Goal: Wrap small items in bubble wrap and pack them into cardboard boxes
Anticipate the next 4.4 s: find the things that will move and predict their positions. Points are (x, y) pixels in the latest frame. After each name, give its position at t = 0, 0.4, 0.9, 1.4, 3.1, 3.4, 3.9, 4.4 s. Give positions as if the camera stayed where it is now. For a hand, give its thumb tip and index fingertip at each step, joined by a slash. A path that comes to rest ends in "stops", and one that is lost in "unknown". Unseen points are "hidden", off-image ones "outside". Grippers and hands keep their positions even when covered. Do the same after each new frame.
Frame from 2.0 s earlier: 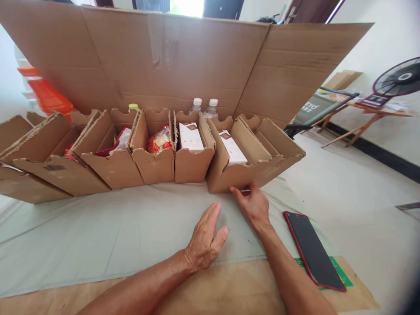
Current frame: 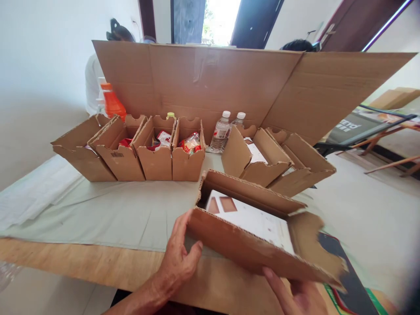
cardboard box holding a white carton: (256, 229) (221, 186) (225, 187) (229, 188) (219, 176) stops
strip of bubble wrap: hidden hidden hidden hidden hidden hidden (41, 175) (38, 184)
left hand: (197, 241)/(195, 212) (176, 205)/(178, 190) (172, 204)/(175, 195) (172, 205)/(174, 192) (167, 209)/(163, 186) (68, 212)/(70, 198) (7, 193)/(15, 191) (45, 214)/(55, 214)

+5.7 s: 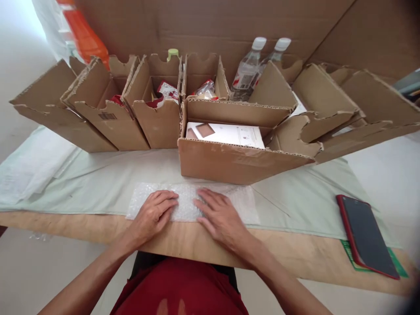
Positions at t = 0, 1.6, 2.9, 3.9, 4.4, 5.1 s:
strip of bubble wrap: (192, 203) (166, 221) (159, 183) (156, 190) (154, 199) (175, 223)
left hand: (172, 205)/(181, 205) (132, 246)/(155, 220) (146, 219)/(155, 213) (146, 201)/(148, 190) (142, 218)/(143, 201) (171, 240)/(179, 218)

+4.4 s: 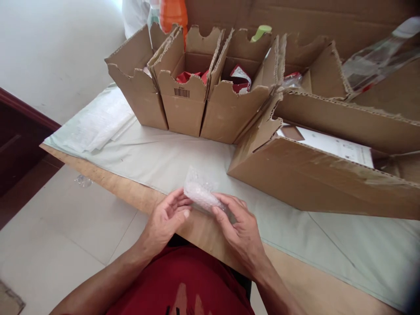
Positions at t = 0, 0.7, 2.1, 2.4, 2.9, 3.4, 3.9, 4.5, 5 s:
cardboard box holding a white carton: (325, 159) (325, 159) (325, 159) (325, 159) (338, 203) (391, 231) outside (417, 200) (365, 131)
strip of bubble wrap: (202, 192) (223, 226) (407, 169) outside outside outside outside (412, 243) hidden
left hand: (190, 208)/(188, 190) (215, 241)/(226, 222) (229, 207)/(233, 205) (231, 193)/(231, 176) (251, 206)/(243, 177) (272, 210)/(265, 175) (299, 194)/(290, 158) (320, 229)/(311, 182) (309, 206)/(285, 173)
right hand: (214, 206)/(209, 196) (235, 228)/(235, 220) (416, 171)/(392, 164) outside (391, 266)/(401, 241) outside (390, 304)/outside (349, 242)/(352, 238) (329, 174)/(327, 186)

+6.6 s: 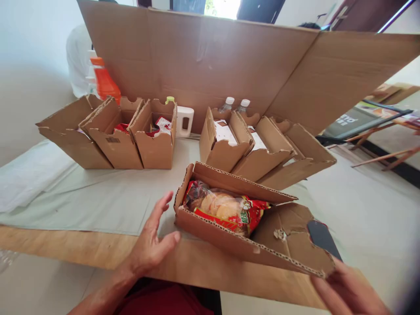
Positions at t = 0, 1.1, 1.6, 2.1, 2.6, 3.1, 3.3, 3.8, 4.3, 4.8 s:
cardboard box holding a red and yellow snack bag: (240, 219) (243, 171) stops
strip of bubble wrap: hidden hidden (32, 160) (29, 162) (108, 209) (182, 222) (185, 222) (188, 223) (184, 225) (180, 224)
left hand: (176, 229)/(171, 197) (188, 229)/(188, 199) (47, 183)/(49, 171) (17, 188)/(30, 186) (132, 211)/(136, 206) (151, 218)/(159, 208) (156, 216)/(165, 207) (160, 212)/(168, 204) (164, 207)/(169, 210) (164, 224)/(175, 213)

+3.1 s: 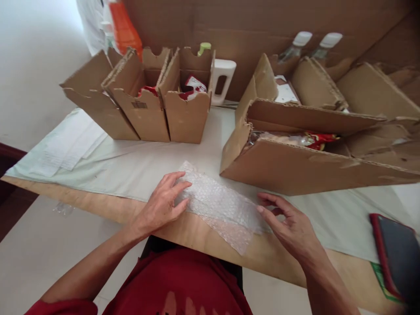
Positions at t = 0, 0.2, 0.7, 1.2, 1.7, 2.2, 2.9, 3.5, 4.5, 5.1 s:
strip of bubble wrap: (220, 206) (222, 206) (226, 207) (222, 210) (218, 208) (214, 211) (180, 205) (175, 192) (184, 183) (183, 182)
left hand: (183, 196)/(191, 187) (187, 194)/(197, 186) (191, 191)/(200, 183) (195, 186)/(200, 189) (197, 204)/(208, 194) (207, 213)/(216, 196) (153, 198)/(156, 186) (162, 211)/(156, 190) (166, 197)/(171, 182) (168, 180)/(181, 177)
right hand: (258, 205)/(255, 197) (255, 227)/(251, 211) (267, 220)/(249, 211) (254, 238)/(238, 233) (232, 248)/(226, 236) (247, 219)/(242, 210) (223, 183)/(213, 178) (168, 243)/(156, 217) (189, 220)/(179, 208) (190, 214)/(178, 210)

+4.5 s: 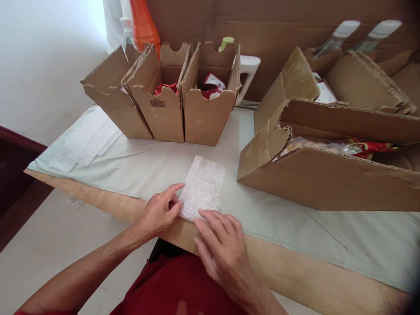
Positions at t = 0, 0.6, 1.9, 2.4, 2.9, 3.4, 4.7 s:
cardboard box holding a red and yellow snack bag: (331, 160) (331, 160) (331, 160) (331, 160) (331, 160) (331, 160) (346, 172)
strip of bubble wrap: (202, 189) (201, 188) (204, 184) (206, 179) (206, 174) (217, 208) hidden
left hand: (180, 202)/(185, 186) (183, 184)/(196, 182) (192, 191)/(203, 181) (197, 183)/(202, 175) (194, 181)/(191, 169) (222, 220)/(225, 203) (316, 188)/(339, 195)
right hand: (205, 230)/(196, 216) (205, 223)/(192, 217) (209, 200)/(205, 196) (213, 185)/(208, 179) (211, 185)/(206, 178) (227, 230)/(229, 194) unknown

